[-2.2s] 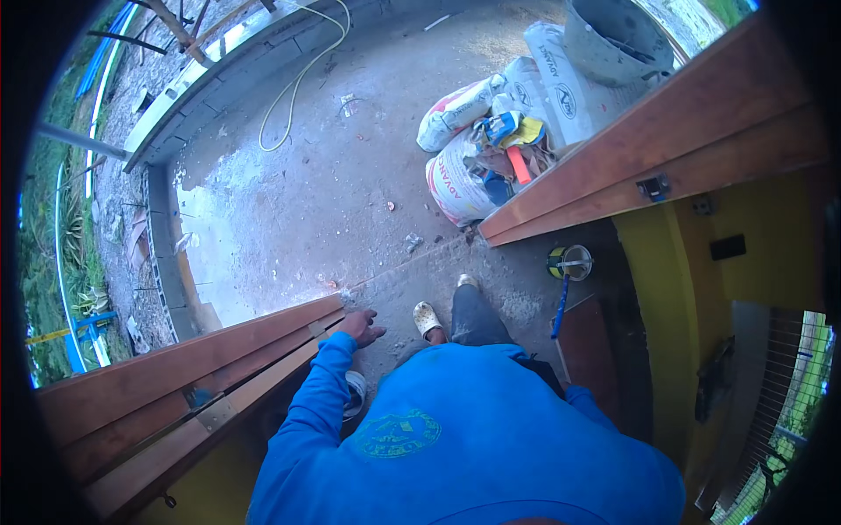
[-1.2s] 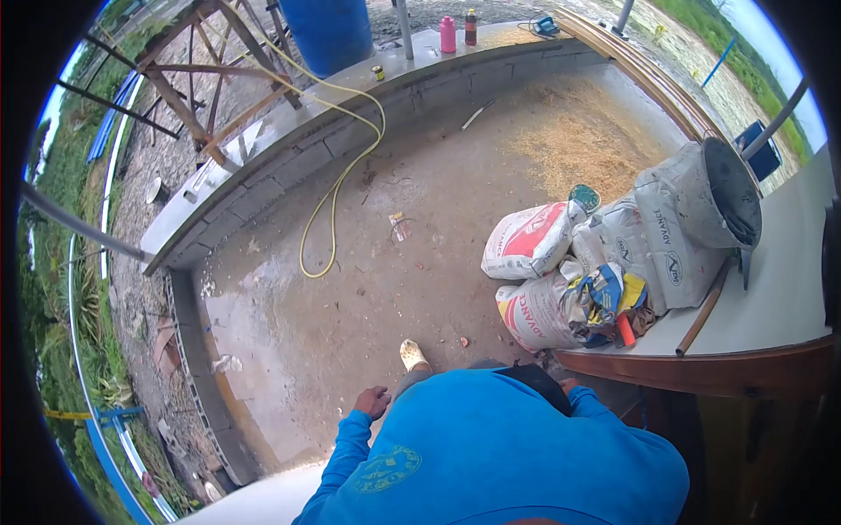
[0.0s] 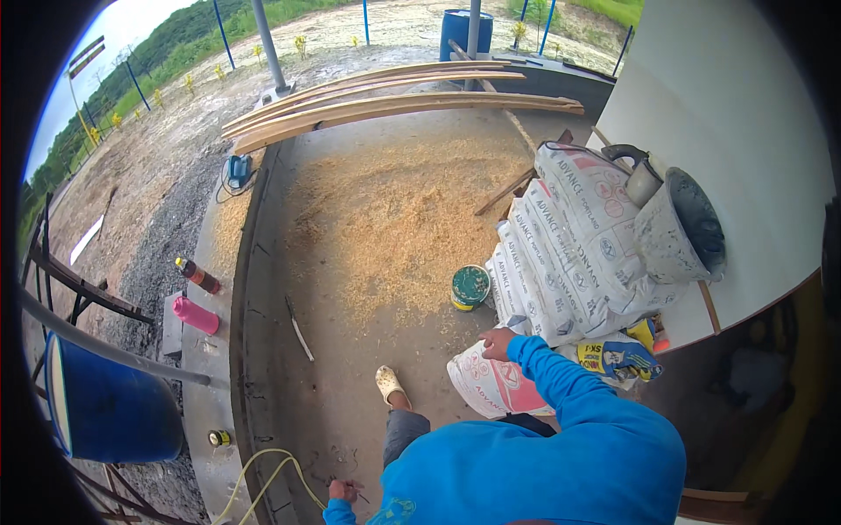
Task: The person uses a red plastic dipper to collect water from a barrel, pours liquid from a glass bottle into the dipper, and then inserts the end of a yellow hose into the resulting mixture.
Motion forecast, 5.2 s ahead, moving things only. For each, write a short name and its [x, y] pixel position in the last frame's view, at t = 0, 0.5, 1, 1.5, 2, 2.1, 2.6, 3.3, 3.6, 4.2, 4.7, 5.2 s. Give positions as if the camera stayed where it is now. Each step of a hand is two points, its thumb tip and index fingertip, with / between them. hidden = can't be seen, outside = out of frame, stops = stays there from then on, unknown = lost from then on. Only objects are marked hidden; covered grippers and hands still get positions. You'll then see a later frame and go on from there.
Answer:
left hand: [357, 487]/[360, 484] [309, 356]/[310, 356] [306, 269]/[311, 269] [310, 196]/[311, 196] [363, 159]/[366, 161] [367, 155]/[370, 157] [429, 120]/[430, 123] [443, 126]/[444, 125] [507, 113]/[504, 114] [544, 110]/[542, 112] [579, 126]/[575, 127] [601, 107]/[600, 109]
right hand: [486, 356]/[481, 336] [502, 363]/[511, 355] [448, 216]/[459, 214] [435, 205]/[447, 208] [472, 179]/[483, 184] [479, 173]/[489, 178] [521, 159]/[529, 168] [572, 136]/[581, 142] [634, 132]/[643, 131] [651, 158]/[660, 156] [661, 161]/[671, 160] [662, 166]/[664, 169]

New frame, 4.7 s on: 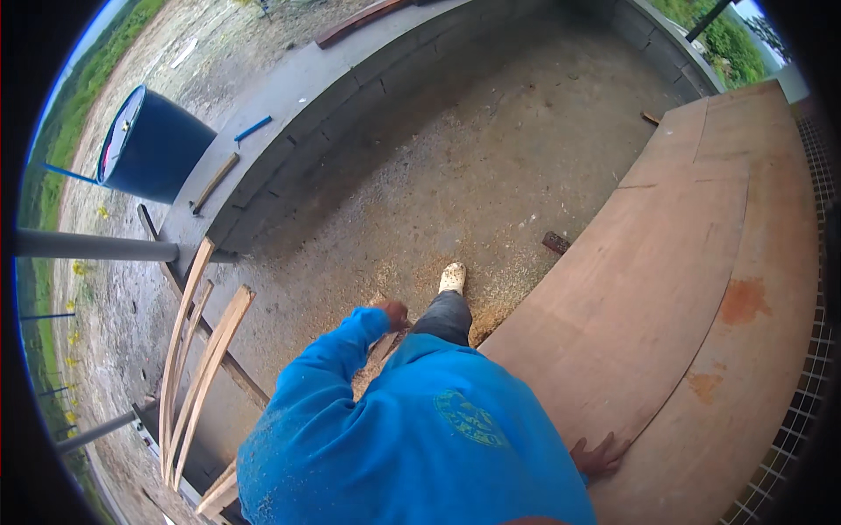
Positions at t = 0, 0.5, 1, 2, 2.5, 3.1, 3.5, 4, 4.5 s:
left hand: [405, 320]/[398, 320] [433, 220]/[431, 214] [368, 301]/[369, 296] [65, 251]/[51, 284] [68, 271]/[65, 306] [70, 291]/[70, 329] [69, 283]/[69, 319] [66, 263]/[64, 301] [67, 261]/[62, 295]
right hand: [589, 444]/[613, 432] [612, 279]/[616, 266] [435, 75]/[423, 64] [128, 155]/[129, 151] [127, 165]/[132, 160] [117, 162]/[120, 155] [125, 151]/[125, 144] [117, 132]/[119, 121] [116, 140]/[122, 131]

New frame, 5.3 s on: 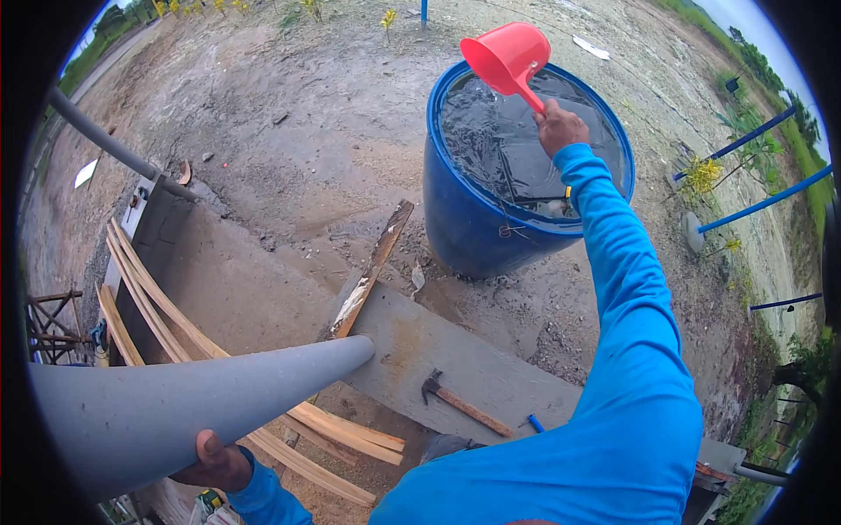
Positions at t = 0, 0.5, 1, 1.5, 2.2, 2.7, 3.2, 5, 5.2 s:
red plastic dipper: [507, 59] [487, 118] [503, 107] [498, 100] [488, 133] [512, 117] [486, 158] outside outside
left hand: [203, 437]/[144, 402] [198, 430]/[145, 398] [199, 421]/[140, 392] [201, 386]/[128, 376] [209, 398]/[131, 383] [215, 387]/[130, 381] [291, 424]/[208, 390] outside outside
right hand: [537, 111]/[549, 109] [510, 145]/[518, 141] [540, 123]/[540, 137] [536, 118]/[542, 133] [510, 153]/[518, 145] [537, 127]/[545, 132] [611, 179]/[607, 197] outside outside

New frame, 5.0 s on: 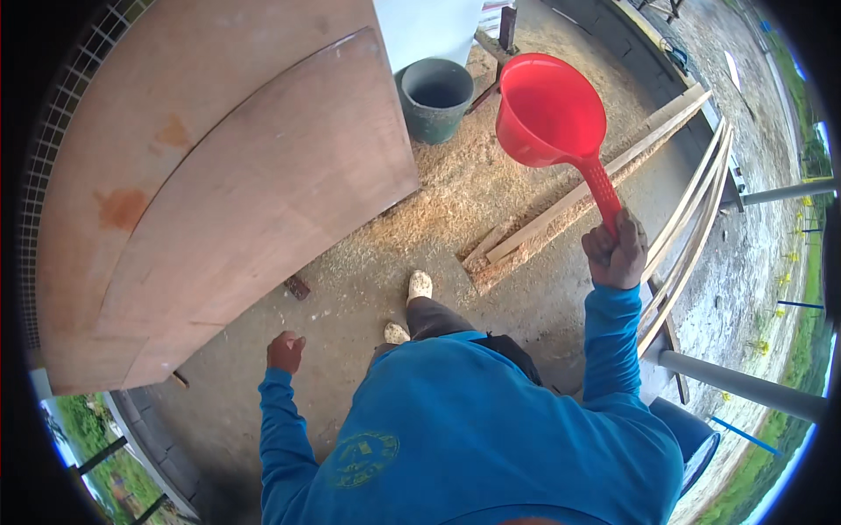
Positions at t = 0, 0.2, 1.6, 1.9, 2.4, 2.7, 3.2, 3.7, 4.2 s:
red plastic dipper: [553, 115] [580, 109] [707, 133] [705, 141] [691, 111] [678, 54] [654, 20] [641, 14] [632, 26]
left hand: [301, 333]/[292, 332] [344, 323]/[336, 308] [500, 69]/[496, 67] [593, 74]/[593, 76] [554, 44]/[552, 45] [571, 35]/[564, 37] [607, 25]/[603, 27] [584, 11]/[576, 14] [619, 11]/outside
right hand: [628, 207]/[621, 226] [631, 202]/[623, 215] [711, 181]/[701, 182] [707, 179]/[698, 179] [701, 124]/[693, 124] [688, 72]/[682, 73] [666, 40]/[663, 41] [650, 29]/[647, 29] [641, 39]/[638, 39]

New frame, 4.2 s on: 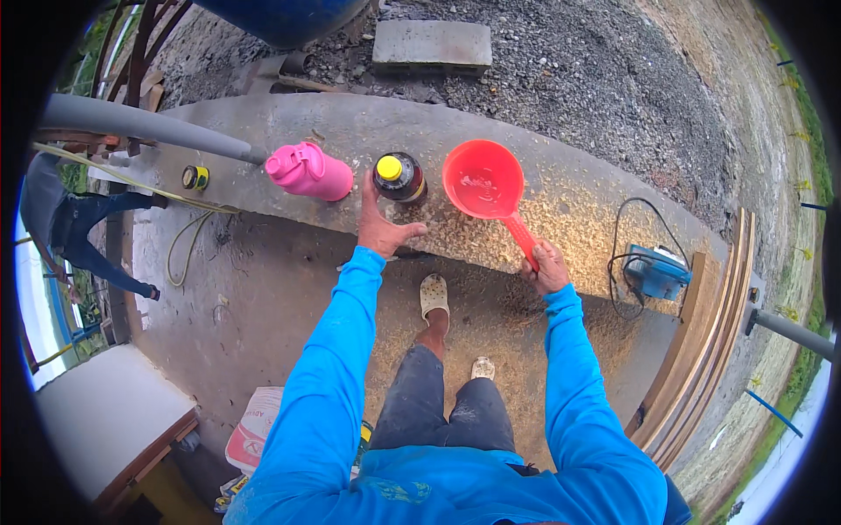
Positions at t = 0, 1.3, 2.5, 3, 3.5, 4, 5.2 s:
dark bottle with yellow label: [399, 180] [506, 456] [510, 417] [491, 415] [446, 401] [455, 299] [425, 262]
yellow bottle cap: [389, 168] [579, 518] [631, 427] [609, 455] [565, 434] [755, 218] [687, 303]
left hand: [427, 224]/[374, 168] [516, 413]/[522, 316] [519, 379]/[550, 282] [503, 383]/[537, 284] [469, 374]/[488, 270] [454, 309]/[463, 222] [427, 275]/[424, 227]
right hand: [537, 242]/[527, 247] [584, 435]/[596, 383] [669, 344]/[647, 369] [651, 361]/[610, 409] [572, 368]/[514, 349] [698, 218]/[724, 162] [663, 307]/[670, 288]

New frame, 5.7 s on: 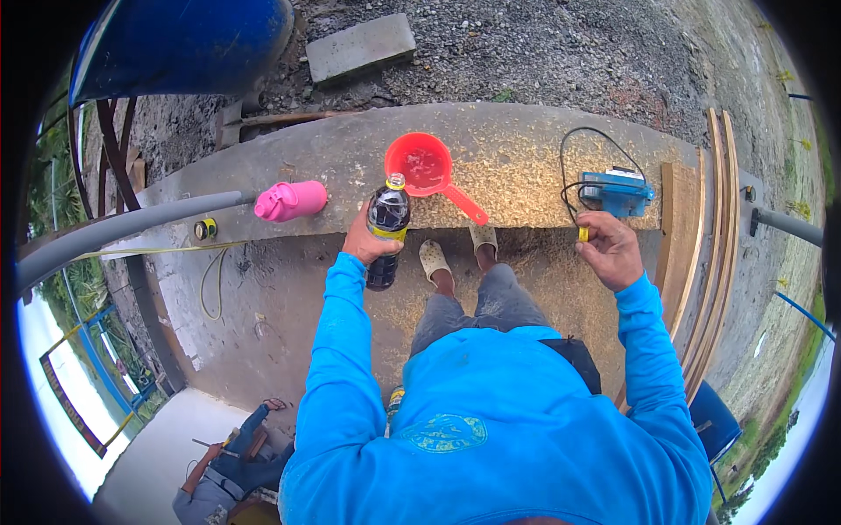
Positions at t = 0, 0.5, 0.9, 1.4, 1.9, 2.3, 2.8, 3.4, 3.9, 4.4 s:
red plastic dipper: [420, 165] [420, 165] [420, 165] [420, 165] [420, 165] [420, 165] [421, 163] [386, 121] [372, 164] [396, 193]
dark bottle with yellow label: [386, 228] [387, 237] [386, 245] [385, 247] [384, 238] [368, 240] [318, 340] [345, 369] [324, 362] [345, 283]
left hand: [401, 242]/[389, 200] [398, 245]/[386, 208] [397, 251]/[390, 217] [397, 253]/[389, 220] [397, 249]/[385, 209] [388, 257]/[368, 210] [344, 353]/[305, 314] [363, 381]/[330, 349] [346, 372]/[315, 333] [360, 295]/[336, 253]
right hand: [582, 243]/[581, 219] [583, 234]/[581, 215] [580, 232]/[579, 212] [577, 235]/[575, 214] [576, 233]/[572, 213] [531, 204]/[529, 205] [462, 191]/[461, 181] [491, 146]/[482, 127] [476, 179]/[467, 156] [472, 205]/[467, 193]

